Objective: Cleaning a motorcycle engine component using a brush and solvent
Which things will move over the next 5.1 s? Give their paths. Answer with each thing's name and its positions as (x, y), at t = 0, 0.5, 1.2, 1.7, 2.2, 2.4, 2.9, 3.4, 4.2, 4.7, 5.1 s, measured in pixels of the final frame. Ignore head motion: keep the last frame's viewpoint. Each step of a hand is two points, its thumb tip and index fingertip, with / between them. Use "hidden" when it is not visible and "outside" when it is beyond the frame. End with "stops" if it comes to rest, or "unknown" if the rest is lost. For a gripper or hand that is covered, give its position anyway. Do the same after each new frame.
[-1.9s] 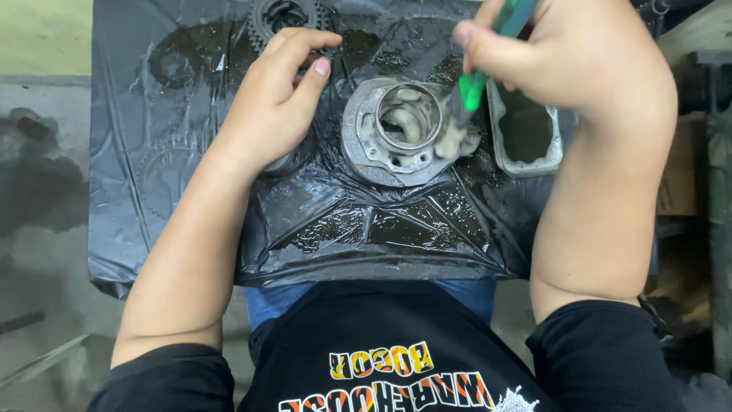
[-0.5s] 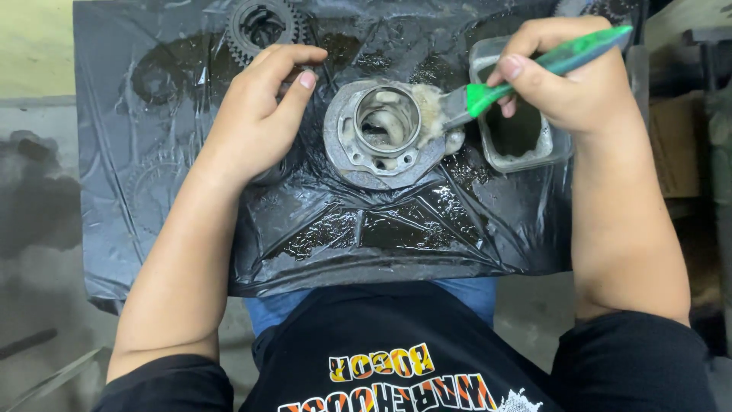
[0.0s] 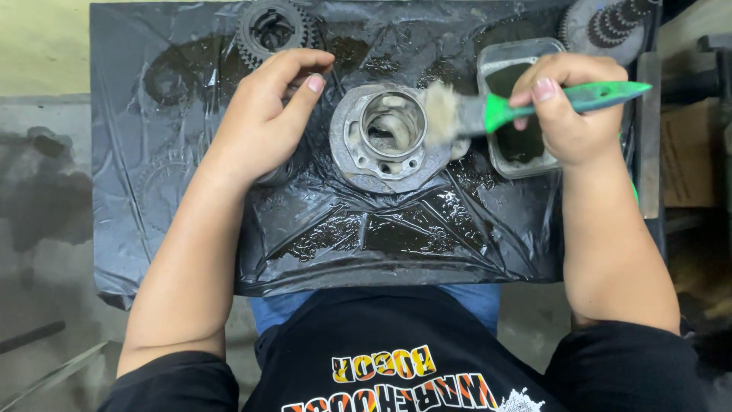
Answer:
green-handled paintbrush with pale bristles: (509, 110) (508, 109) (510, 121) (512, 122) (508, 125) (509, 133) (482, 165) (518, 94) (459, 175) (482, 159) (471, 159)
right hand: (533, 78)/(517, 103) (529, 83)/(511, 106) (536, 79)/(517, 109) (543, 81)/(520, 111) (538, 91)/(512, 120) (537, 91)/(515, 126) (490, 141)/(477, 156) (547, 64)/(522, 87) (465, 166)/(455, 167) (497, 136)/(480, 148) (480, 151)/(471, 153)

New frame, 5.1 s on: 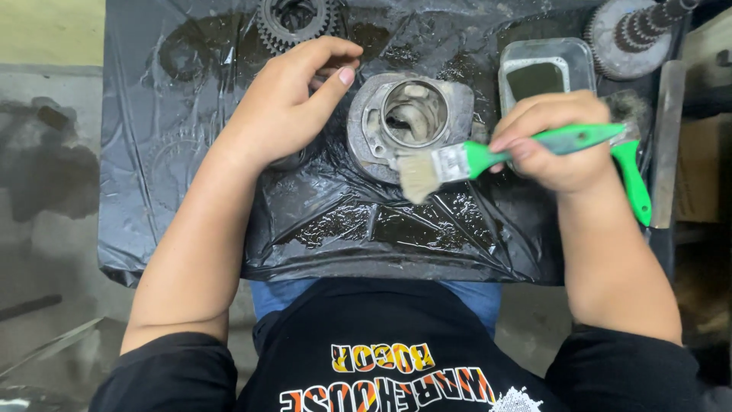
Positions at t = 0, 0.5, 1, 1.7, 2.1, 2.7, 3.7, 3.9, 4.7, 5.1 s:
green-handled paintbrush with pale bristles: (492, 154) (510, 89) (491, 83) (509, 78) (522, 81) (497, 77) (479, 83) (491, 83) (525, 88) (494, 80)
right hand: (502, 147)/(491, 148) (526, 83)/(515, 85) (520, 78)/(496, 74) (547, 68)/(521, 68) (568, 56)/(533, 72) (533, 65)/(510, 67) (517, 85)/(497, 89) (537, 74)/(510, 85) (587, 55)/(549, 83) (561, 65)/(512, 76)

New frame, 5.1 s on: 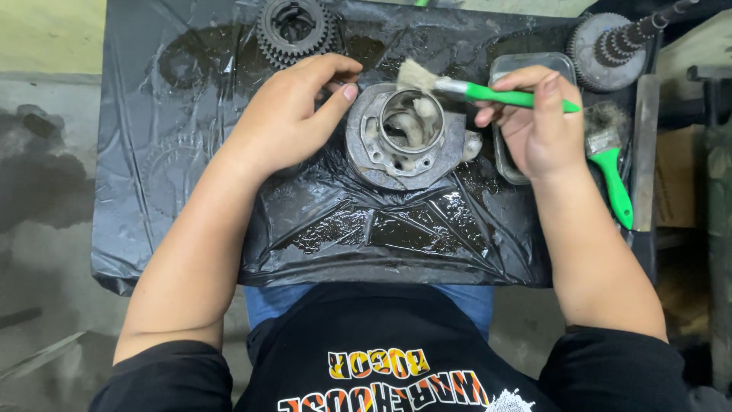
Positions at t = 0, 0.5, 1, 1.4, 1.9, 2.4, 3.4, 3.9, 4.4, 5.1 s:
green-handled paintbrush with pale bristles: (485, 93) (499, 99) (526, 79) (513, 84) (490, 121) (410, 119) (489, 86) (444, 111) (481, 114) (455, 108)
right hand: (547, 79)/(502, 89) (587, 63)/(513, 94) (632, 63)/(557, 80) (550, 109)/(546, 82) (532, 116)/(509, 103) (389, 108)/(425, 105) (535, 40)/(516, 66) (455, 109)/(454, 100) (494, 83)/(493, 100) (464, 75)/(460, 86)

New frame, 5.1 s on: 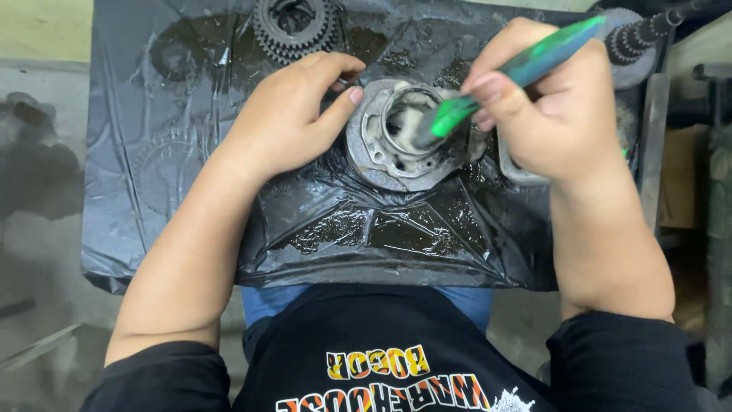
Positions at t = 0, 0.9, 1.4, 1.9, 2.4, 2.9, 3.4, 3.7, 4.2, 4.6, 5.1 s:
green-handled paintbrush with pale bristles: (465, 108) (466, 118) (479, 91) (490, 98) (476, 107) (480, 82) (476, 80) (493, 79) (498, 99) (485, 92) (522, 88)
right hand: (477, 73)/(471, 84) (491, 104)/(474, 101) (496, 80)/(492, 75) (512, 62)/(499, 79) (513, 77)/(491, 83) (514, 59)/(498, 60) (518, 54)/(493, 61) (530, 46)/(511, 62) (540, 34)/(518, 71) (516, 44)/(500, 71) (568, 32)/(541, 65)

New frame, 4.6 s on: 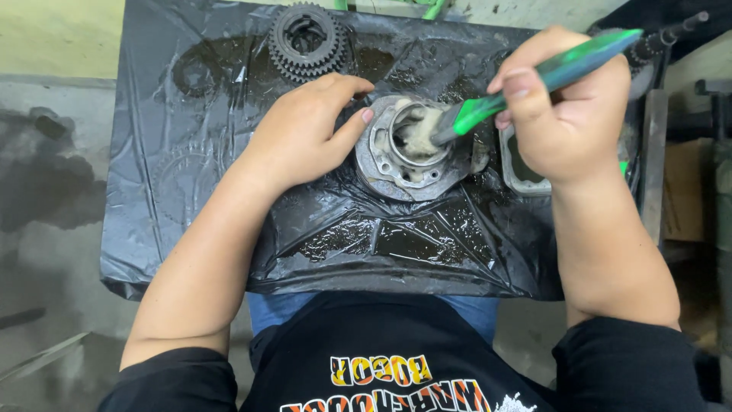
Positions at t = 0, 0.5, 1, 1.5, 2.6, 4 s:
green-handled paintbrush with pale bristles: (484, 109) (518, 104) (535, 96) (502, 121) (471, 152) (390, 127)
left hand: (367, 115)/(369, 87) (368, 115)/(369, 87) (369, 117)/(371, 88) (371, 116)/(372, 88) (362, 105)/(372, 87) (334, 77)/(354, 57)
right hand: (511, 65)/(498, 89) (559, 54)/(536, 83) (582, 31)/(556, 73) (509, 72)/(515, 96) (464, 121)/(476, 143) (371, 135)/(395, 139)

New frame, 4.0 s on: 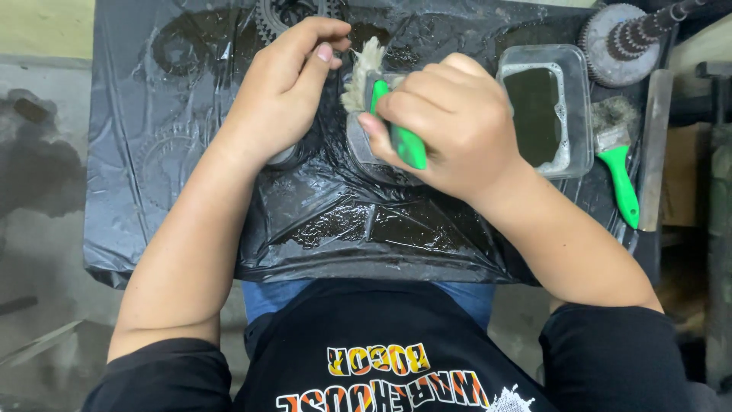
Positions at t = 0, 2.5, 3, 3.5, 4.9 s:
green-handled paintbrush with pale bristles: (384, 105) hidden hidden (449, 38) (459, 36)
left hand: (325, 51)/(347, 30) (341, 56)/(356, 44) (361, 93)/(367, 58) (362, 92)/(368, 64) (356, 78)/(368, 60)

